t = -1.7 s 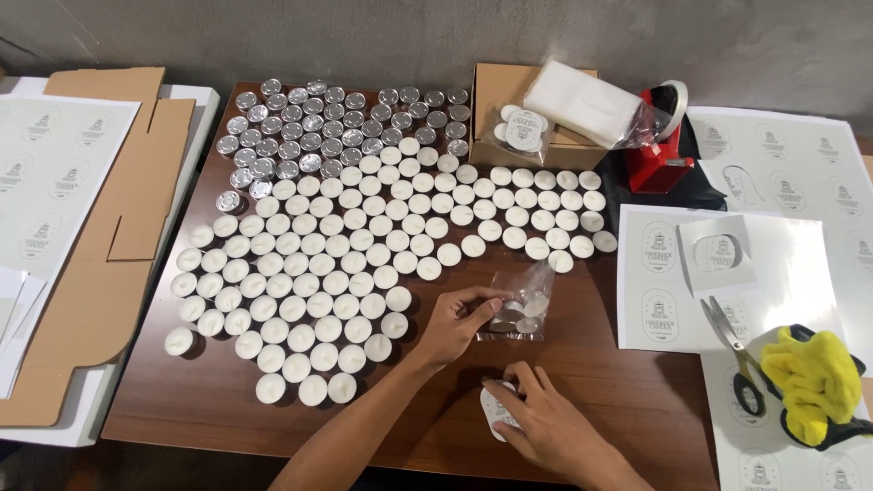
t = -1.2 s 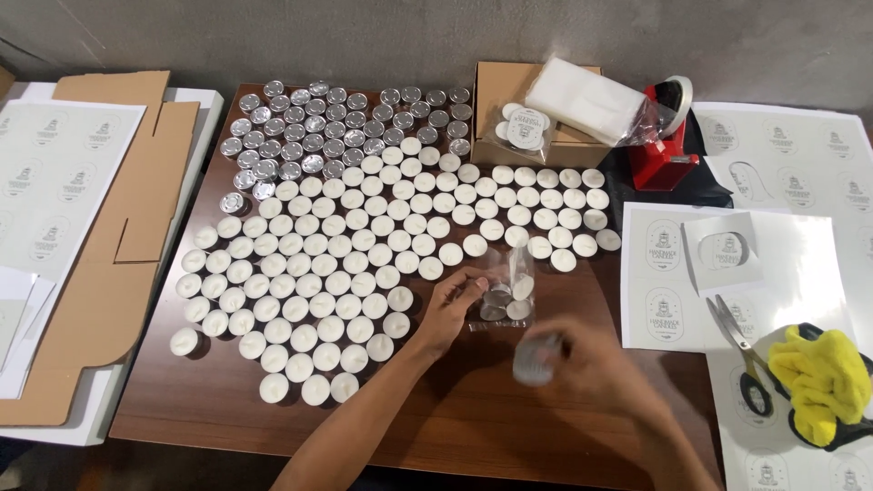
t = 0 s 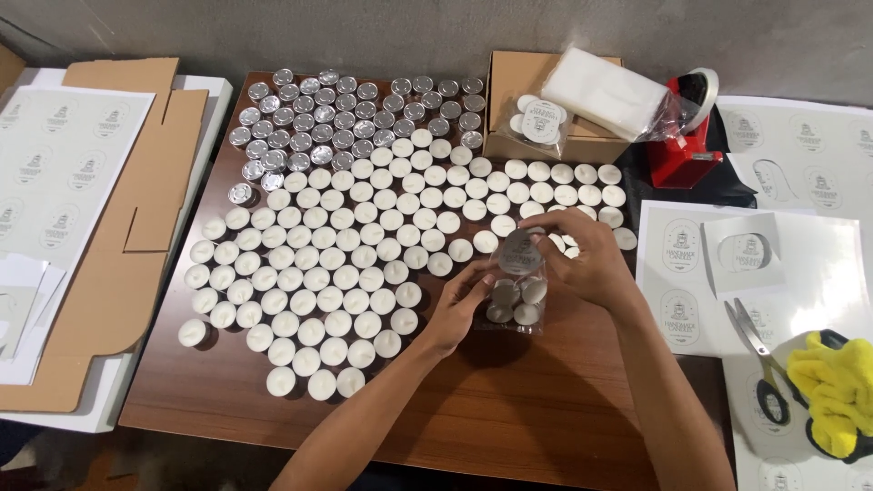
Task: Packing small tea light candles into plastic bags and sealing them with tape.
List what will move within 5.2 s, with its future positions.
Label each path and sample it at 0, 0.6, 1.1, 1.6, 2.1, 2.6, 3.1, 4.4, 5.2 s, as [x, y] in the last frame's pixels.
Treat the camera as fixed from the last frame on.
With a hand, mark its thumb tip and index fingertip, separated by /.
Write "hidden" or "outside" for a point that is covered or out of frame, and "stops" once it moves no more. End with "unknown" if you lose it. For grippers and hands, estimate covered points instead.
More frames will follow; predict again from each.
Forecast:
oval printed paper label: [520, 251] [522, 251] [519, 258] [522, 268] [521, 290] [519, 296] [517, 291] [521, 304] [530, 304]
left hand: [494, 275]/[511, 265] [491, 272]/[509, 264] [487, 269]/[508, 258] [488, 270]/[510, 260] [489, 265]/[510, 254] [485, 263]/[505, 253] [477, 259]/[497, 248] [497, 277]/[515, 276] [506, 281]/[530, 284]
right hand: [537, 239]/[520, 225] [541, 233]/[532, 220] [535, 233]/[533, 233] [530, 241]/[530, 248] [526, 255]/[536, 271] [510, 260]/[532, 271] [562, 246]/[565, 229] [547, 286]/[541, 281] [557, 269]/[554, 276]

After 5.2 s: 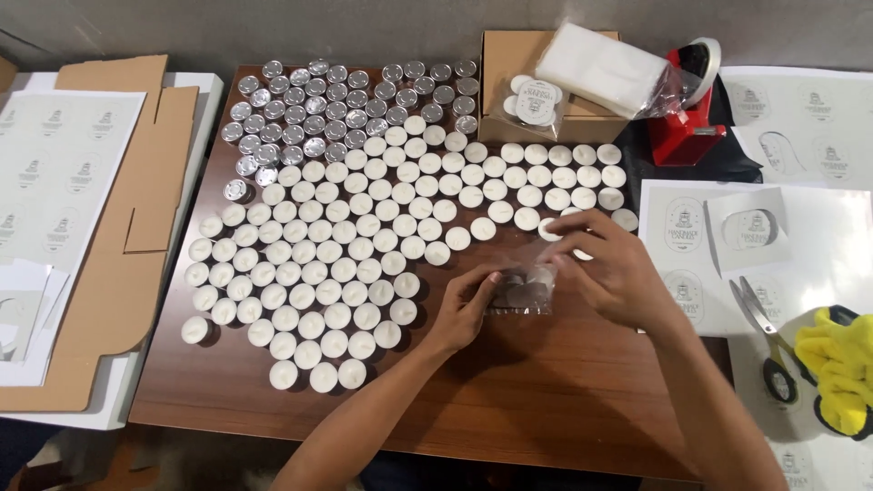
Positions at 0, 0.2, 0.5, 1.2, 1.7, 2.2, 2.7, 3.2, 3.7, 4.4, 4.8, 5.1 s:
clear plastic bag of tea light candles: [521, 286] [522, 285] [517, 288] [524, 297] [524, 306] [518, 309] [513, 300] [514, 299] [510, 297] [512, 292] [511, 289] [513, 283]
oval printed paper label: [527, 291] [527, 291] [520, 294] [523, 304] [521, 310] [510, 311] [507, 300] [509, 302] [506, 301] [508, 299] [508, 295] [510, 292]
left hand: [502, 268]/[526, 271] [502, 275]/[525, 274] [501, 276]/[523, 274] [506, 282]/[522, 277] [508, 283]/[525, 274] [504, 278]/[517, 262] [496, 266]/[513, 251] [496, 273]/[515, 258] [495, 272]/[513, 256] stops
right hand: [553, 254]/[550, 261] [522, 244]/[539, 245] [529, 254]/[522, 256] [542, 265]/[528, 277] [539, 276]/[525, 288] [518, 300]/[518, 300] [517, 283]/[523, 284] [520, 288]/[527, 291] [517, 285]/[523, 282] [512, 271]/[518, 273] [540, 266]/[543, 263] [554, 256]/[539, 225]

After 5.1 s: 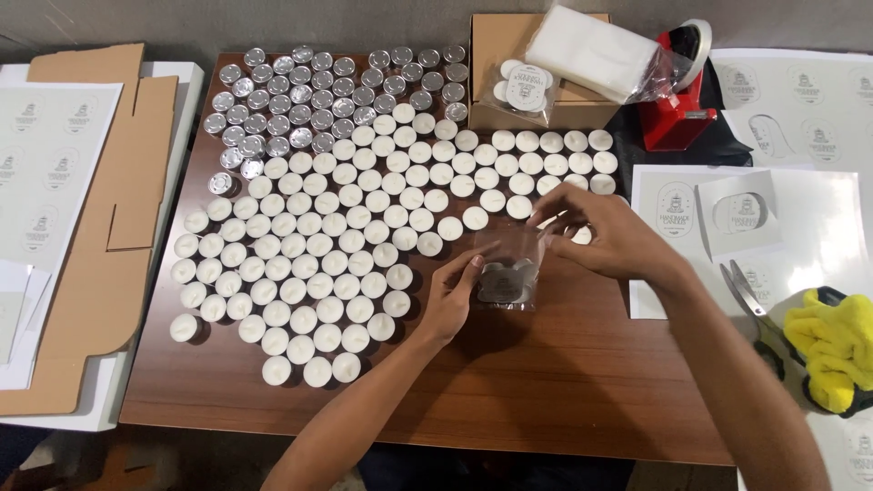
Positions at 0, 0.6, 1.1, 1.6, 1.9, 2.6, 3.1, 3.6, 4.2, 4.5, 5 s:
clear plastic bag of tea light candles: [507, 271] [513, 270] [513, 271] [516, 273] [517, 272] [521, 269] [516, 272] [519, 269] [520, 275] stops
left hand: [481, 258]/[502, 242] [497, 261]/[513, 240] [503, 269]/[504, 246] [498, 274]/[507, 246] [497, 274]/[506, 250] [499, 286]/[507, 241] [498, 270]/[506, 246] [517, 290]/[513, 258] [505, 273]/[511, 266] [503, 278]/[508, 268] [502, 278]/[504, 270]
right hand: [548, 243]/[532, 213] [536, 255]/[531, 251] [525, 272]/[523, 254] [530, 268]/[526, 255] [525, 274]/[526, 254] [530, 268]/[529, 255] [540, 264]/[531, 260] [550, 265]/[542, 264] [543, 275]/[537, 269] [549, 274]/[541, 270] [552, 275]/[546, 272]

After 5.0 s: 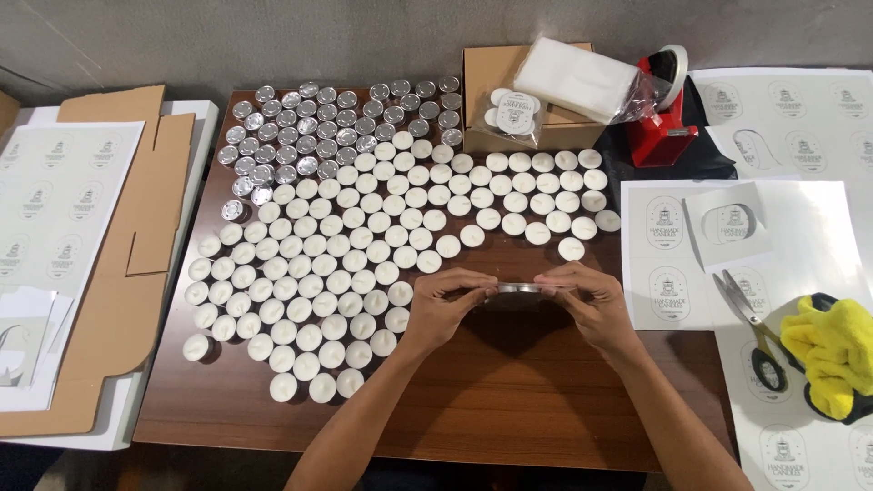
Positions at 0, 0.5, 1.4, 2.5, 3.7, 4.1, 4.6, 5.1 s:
left hand: [494, 291]/[496, 283] [490, 287]/[492, 279] [485, 281]/[485, 280] [478, 279]/[484, 293] [474, 288]/[469, 309] [471, 286]/[470, 270] [507, 307]/[504, 283] [507, 291]/[502, 276]
right hand: [542, 288]/[536, 284] [546, 277]/[543, 280] [550, 276]/[543, 287] [551, 279]/[543, 296] [525, 304]/[533, 295] [532, 305]/[538, 293] [530, 303]/[535, 284] [526, 295]/[524, 285]

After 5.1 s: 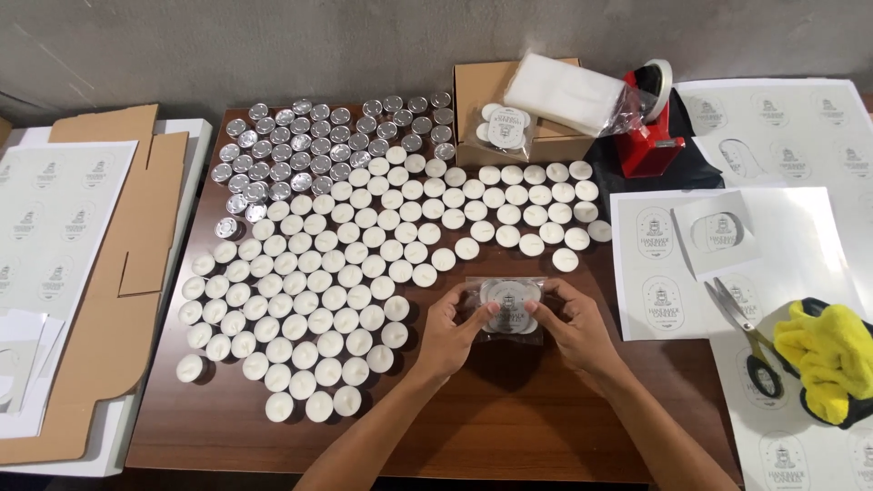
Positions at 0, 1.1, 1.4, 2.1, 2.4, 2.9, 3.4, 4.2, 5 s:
right hand: [521, 307]/[519, 297] [527, 302]/[529, 296] [534, 296]/[543, 282] [595, 251]/[609, 239] [689, 156]/[693, 138] [676, 137]/[675, 140] [669, 130]/[670, 145] [686, 134]/[674, 127] [676, 146]/[696, 150]

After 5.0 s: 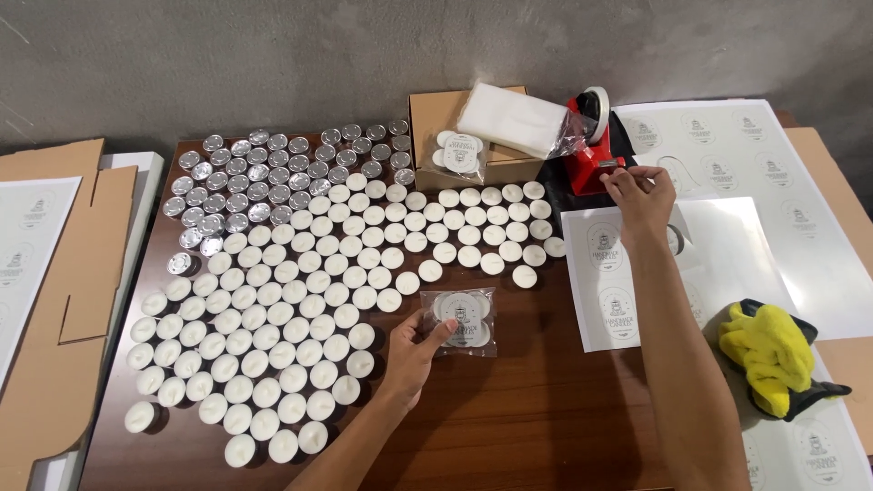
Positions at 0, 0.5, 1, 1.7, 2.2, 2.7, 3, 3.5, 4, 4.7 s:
left hand: [457, 322]/[451, 307] [457, 323]/[452, 308] [456, 321]/[452, 306] [460, 318]/[455, 312] [463, 318]/[457, 312] [462, 318]/[456, 313] [464, 317]/[458, 311] [464, 319]/[457, 313] [464, 320]/[458, 314] [460, 330]/[456, 324]
right hand: [616, 168]/[633, 172] [611, 176]/[617, 175] [610, 178]/[608, 179] [612, 178]/[608, 177] [609, 172]/[605, 175] [611, 172]/[603, 176] [612, 173]/[605, 175] [609, 172]/[625, 166] [606, 181]/[611, 162] [682, 161]/[694, 157]

